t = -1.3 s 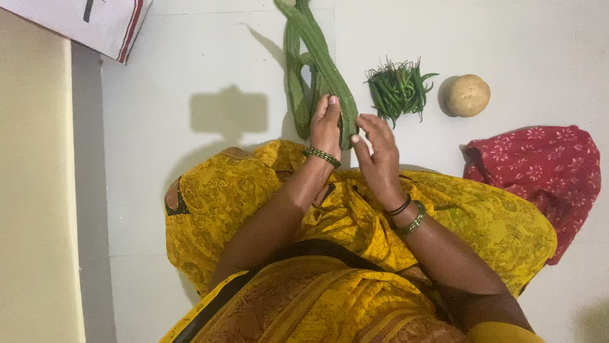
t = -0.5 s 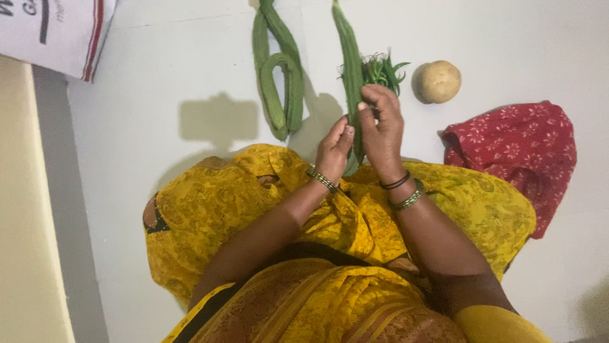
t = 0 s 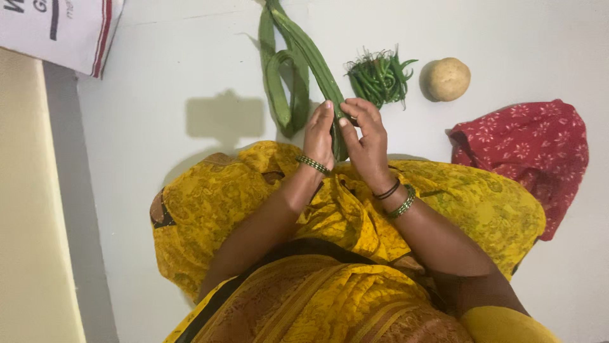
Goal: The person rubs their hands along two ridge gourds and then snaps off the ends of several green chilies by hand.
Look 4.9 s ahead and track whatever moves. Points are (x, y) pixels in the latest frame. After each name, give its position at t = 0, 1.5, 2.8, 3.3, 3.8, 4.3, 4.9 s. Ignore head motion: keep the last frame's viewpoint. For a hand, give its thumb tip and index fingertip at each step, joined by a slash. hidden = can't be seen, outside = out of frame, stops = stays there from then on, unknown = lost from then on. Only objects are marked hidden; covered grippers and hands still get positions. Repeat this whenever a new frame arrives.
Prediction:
long green ridge gourd: (324, 76) (344, 95) (300, 69) (326, 94) (351, 99) (350, 95) (315, 64)
left hand: (326, 103)/(337, 100) (337, 110)/(340, 104) (301, 87)/(308, 86) (314, 99)/(326, 100) (337, 112)/(344, 103) (333, 110)/(342, 102) (301, 90)/(315, 80)
right hand: (343, 121)/(344, 106) (349, 106)/(350, 81) (315, 155)/(311, 135) (321, 145)/(325, 111) (350, 110)/(360, 78) (353, 105)/(357, 81) (325, 142)/(324, 125)

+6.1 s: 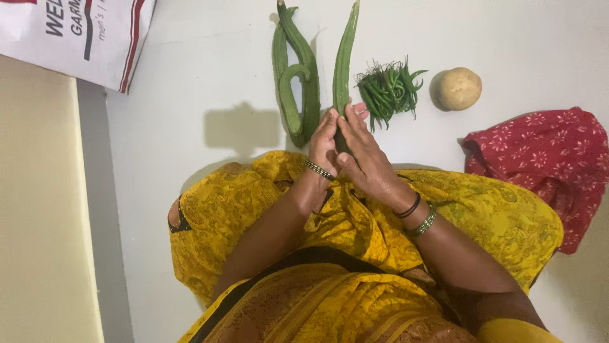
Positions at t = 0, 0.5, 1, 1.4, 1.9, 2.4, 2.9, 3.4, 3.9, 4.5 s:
long green ridge gourd: (341, 84) (352, 86) (368, 99) (341, 76) (318, 71) (338, 81) (363, 99) (380, 108) (338, 89) (334, 82)
left hand: (329, 112)/(350, 105) (342, 120)/(346, 104) (349, 135)/(354, 115) (331, 107)/(338, 93) (318, 97)/(326, 92) (331, 106)/(339, 104) (350, 120)/(361, 112) (364, 132)/(373, 122) (329, 105)/(339, 95) (331, 109)/(334, 105)
right hand: (339, 155)/(341, 116) (337, 160)/(345, 115) (341, 146)/(364, 98) (326, 178)/(333, 131) (323, 182)/(325, 150) (337, 153)/(337, 130) (365, 126)/(368, 109) (389, 102)/(411, 79) (351, 140)/(364, 112) (356, 138)/(360, 124)

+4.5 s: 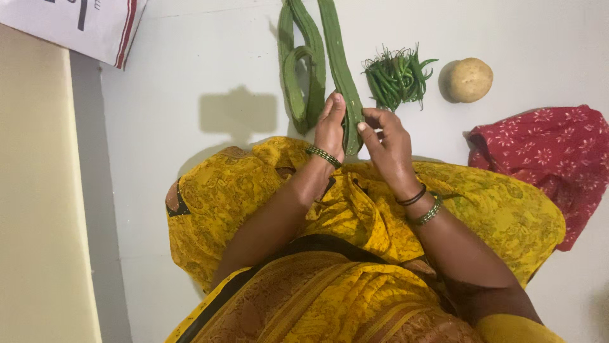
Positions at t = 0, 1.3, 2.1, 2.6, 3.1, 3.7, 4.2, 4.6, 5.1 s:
long green ridge gourd: (341, 69) (356, 73) (365, 79) (390, 87) (368, 81) (335, 71) (312, 70) (345, 73) (377, 83)
left hand: (336, 97)/(338, 93) (348, 107)/(354, 97) (355, 107)/(359, 98) (375, 119)/(375, 110) (357, 102)/(367, 92) (325, 84)/(340, 80) (306, 77)/(329, 84) (336, 90)/(350, 88) (367, 113)/(367, 103)
right hand: (362, 127)/(366, 113) (366, 117)/(367, 104) (365, 118)/(373, 91) (392, 97)/(397, 76) (373, 104)/(375, 90) (357, 124)/(355, 110) (336, 149)/(341, 127) (350, 132)/(358, 108) (368, 109)/(382, 77)

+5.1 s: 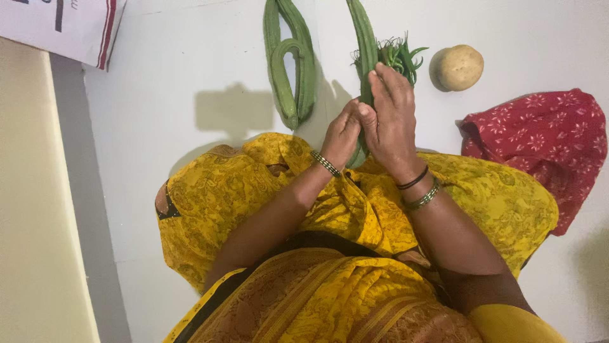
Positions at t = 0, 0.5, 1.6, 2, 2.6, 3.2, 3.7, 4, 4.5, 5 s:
long green ridge gourd: (368, 78) (362, 75) (304, 65) (333, 72) (368, 78) (360, 75) (333, 65) (307, 64) (310, 65) (343, 78)
left hand: (359, 109)/(360, 99) (350, 100)/(354, 91) (296, 73)/(316, 81) (321, 87)/(335, 88) (352, 102)/(358, 94) (347, 96)/(356, 88) (323, 80)/(335, 79) (296, 66)/(317, 82) (295, 75)/(316, 86) (326, 85)/(341, 95)
right hand: (360, 104)/(373, 72) (362, 103)/(365, 78) (315, 160)/(319, 126) (326, 143)/(337, 103) (362, 105)/(372, 68) (353, 114)/(362, 82) (328, 141)/(333, 105) (316, 153)/(315, 122) (313, 159)/(318, 124) (331, 143)/(339, 103)

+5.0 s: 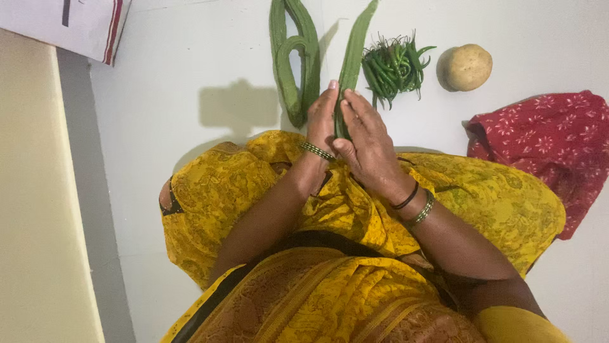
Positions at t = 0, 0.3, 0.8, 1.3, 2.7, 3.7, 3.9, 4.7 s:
long green ridge gourd: (348, 78) (363, 86) (371, 97) (332, 62) (283, 60) (295, 54) stops
red floral cloth bag: (548, 148) (548, 148) (548, 148) (548, 148) (548, 148) (564, 151) (571, 167) (593, 179)
left hand: (331, 85)/(347, 95) (347, 93)/(361, 104) (358, 105)/(368, 102) (315, 78)/(332, 86) (309, 91)/(291, 71) (310, 125)/(302, 111) (322, 139)/(315, 120) (333, 153)/(326, 135)
right hand: (335, 143)/(344, 103) (354, 120)/(367, 83) (373, 98)/(384, 66) (323, 151)/(330, 116) (511, 129)/(530, 108) (542, 203)/(564, 202) (563, 214)/(562, 215) (602, 209)/(597, 206)

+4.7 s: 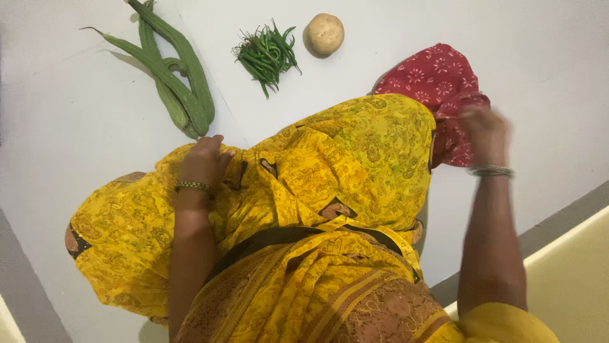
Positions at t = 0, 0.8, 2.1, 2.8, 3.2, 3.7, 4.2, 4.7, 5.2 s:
red floral cloth bag: (440, 95) (456, 101) (455, 143) stops
small handful of green chilies: hidden hidden (481, 119) (259, 137) (257, 157) (230, 128) (227, 127) (255, 135) (254, 123)
left hand: (233, 152)/(221, 138) (235, 156)/(225, 148) (243, 162)/(229, 160) (223, 133)/(266, 139) (247, 138)/(266, 139) (221, 122)/(234, 129) (226, 124)/(232, 126) (251, 133)/(263, 138) (254, 135)/(256, 126)
right hand: (468, 119)/(464, 118) (443, 134)/(444, 134) (498, 122)/(498, 128) (269, 124)/(265, 130) (263, 134)/(258, 131) (279, 101)/(273, 101) (280, 101)/(282, 97) (265, 130)/(254, 119) (267, 121)/(261, 108)

